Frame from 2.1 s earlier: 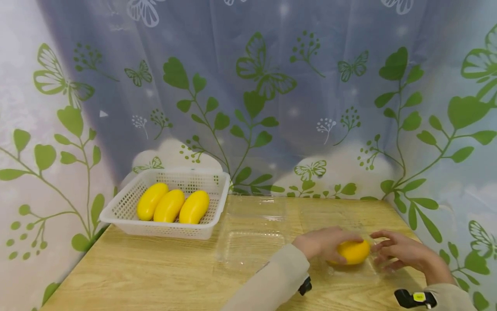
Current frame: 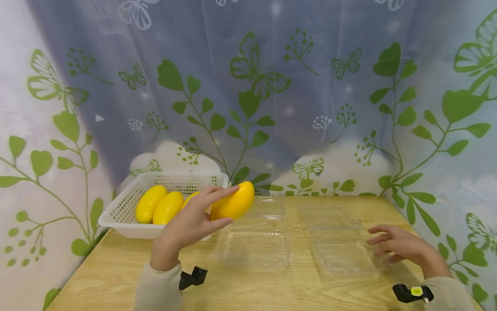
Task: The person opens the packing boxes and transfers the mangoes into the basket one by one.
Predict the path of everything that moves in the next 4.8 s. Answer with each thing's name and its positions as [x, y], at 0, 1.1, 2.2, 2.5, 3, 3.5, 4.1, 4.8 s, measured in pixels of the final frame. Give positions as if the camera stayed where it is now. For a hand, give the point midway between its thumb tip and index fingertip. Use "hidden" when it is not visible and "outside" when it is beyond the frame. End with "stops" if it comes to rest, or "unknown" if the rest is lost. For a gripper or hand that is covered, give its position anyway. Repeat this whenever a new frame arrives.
yellow mango: [233, 201] [215, 198] [204, 196] [206, 196] [195, 192] [192, 184] [186, 183] [179, 190]
left hand: [236, 203] [215, 197] [204, 190] [208, 189] [201, 184] [199, 178] [195, 177] [186, 182]

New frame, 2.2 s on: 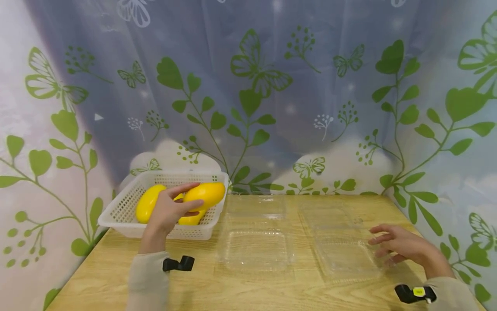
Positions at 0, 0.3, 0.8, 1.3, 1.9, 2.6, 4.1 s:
yellow mango: [204, 195] [206, 196] [195, 191] [193, 183] [186, 183] [179, 190] hidden
left hand: [204, 190] [208, 189] [201, 184] [200, 177] [195, 176] [186, 181] unknown

